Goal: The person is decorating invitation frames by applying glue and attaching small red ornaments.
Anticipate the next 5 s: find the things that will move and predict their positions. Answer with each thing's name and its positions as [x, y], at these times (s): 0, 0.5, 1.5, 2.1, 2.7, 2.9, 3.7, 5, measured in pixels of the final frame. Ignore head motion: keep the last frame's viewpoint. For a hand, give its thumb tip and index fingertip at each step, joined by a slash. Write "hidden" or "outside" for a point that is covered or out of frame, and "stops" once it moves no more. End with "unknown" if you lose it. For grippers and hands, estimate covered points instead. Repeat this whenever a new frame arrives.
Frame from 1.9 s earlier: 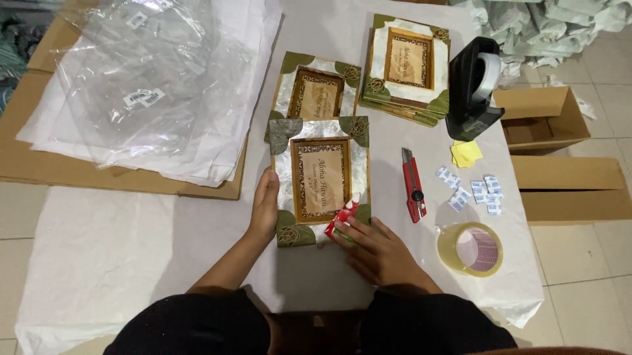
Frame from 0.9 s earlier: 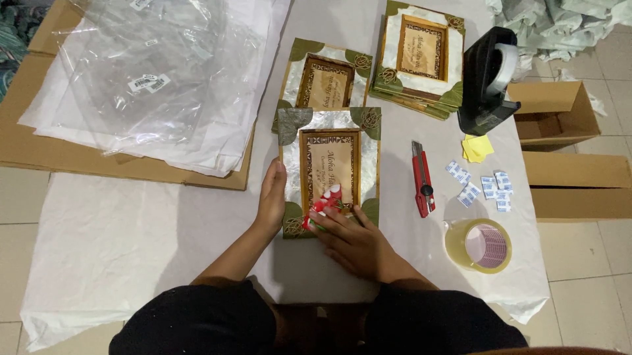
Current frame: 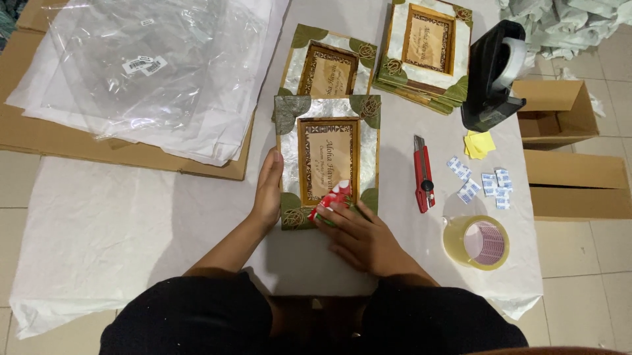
red, white and green patterned cloth: [331, 202] [323, 200] [326, 201] [295, 197] [282, 142] [281, 155] [286, 153] [294, 202]
left hand: [278, 159]/[274, 149] [280, 157]/[281, 142] [276, 158]/[277, 146] [255, 154]/[283, 143] [262, 158]/[285, 146] [262, 161]/[286, 146] [267, 160]/[293, 154] [258, 153]/[290, 151]
right hand: [329, 245]/[316, 224] [324, 241]/[309, 224] [326, 244]/[311, 224] [291, 225]/[275, 202] [284, 170]/[271, 134] [283, 191]/[273, 150] [288, 183]/[279, 144] [288, 228]/[277, 205]

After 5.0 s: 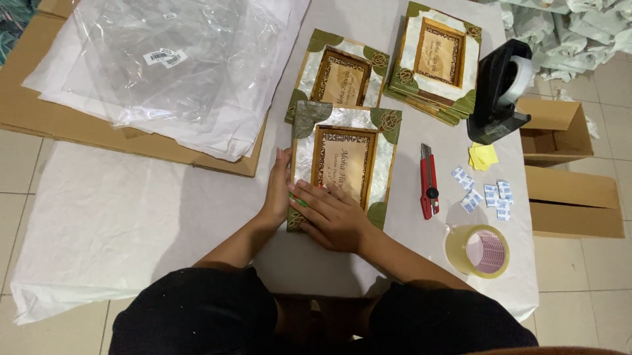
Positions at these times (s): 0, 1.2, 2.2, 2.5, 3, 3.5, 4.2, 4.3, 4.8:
pearly picture frame with green corners: [343, 169] [346, 174] [344, 175] [344, 175] [344, 173] [345, 174] [337, 154] [339, 157] [335, 149]
red, white and green patterned cloth: [304, 199] [311, 126] [330, 116] [311, 128] [305, 139] [307, 139] [300, 195] [303, 202] [329, 216]
left hand: [272, 149]/[302, 149] [277, 162]/[303, 156] [277, 161]/[303, 157] [281, 161]/[305, 157] [280, 155]/[307, 159] [283, 153]/[309, 148] [286, 150]/[291, 139] [287, 147]/[300, 133] [299, 158]/[302, 145]
right hand: [297, 224]/[288, 201] [304, 156]/[304, 119] [310, 137]/[328, 95] [296, 158]/[306, 115] [294, 166]/[298, 126] [297, 165]/[301, 123] [297, 225]/[290, 190] [304, 225]/[296, 200] [331, 232]/[321, 214]

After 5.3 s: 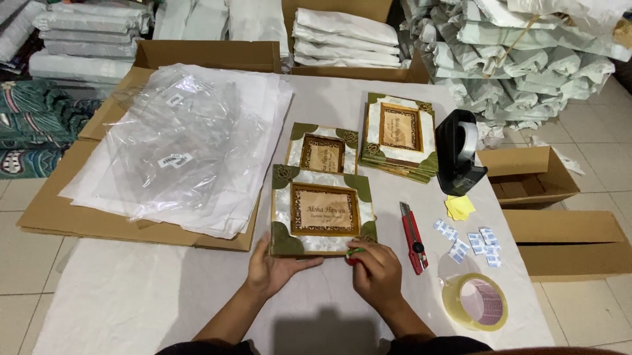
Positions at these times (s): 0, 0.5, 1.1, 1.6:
red, white and green patterned cloth: [353, 255] [335, 253] [348, 239] [347, 242]
left hand: [269, 229]/[303, 220] [289, 230]/[296, 220] [291, 230]/[298, 217] [264, 222]/[281, 219]
right hand: [363, 257]/[352, 258] [331, 268]/[330, 237] [340, 252]/[348, 221] [347, 257]/[345, 232]

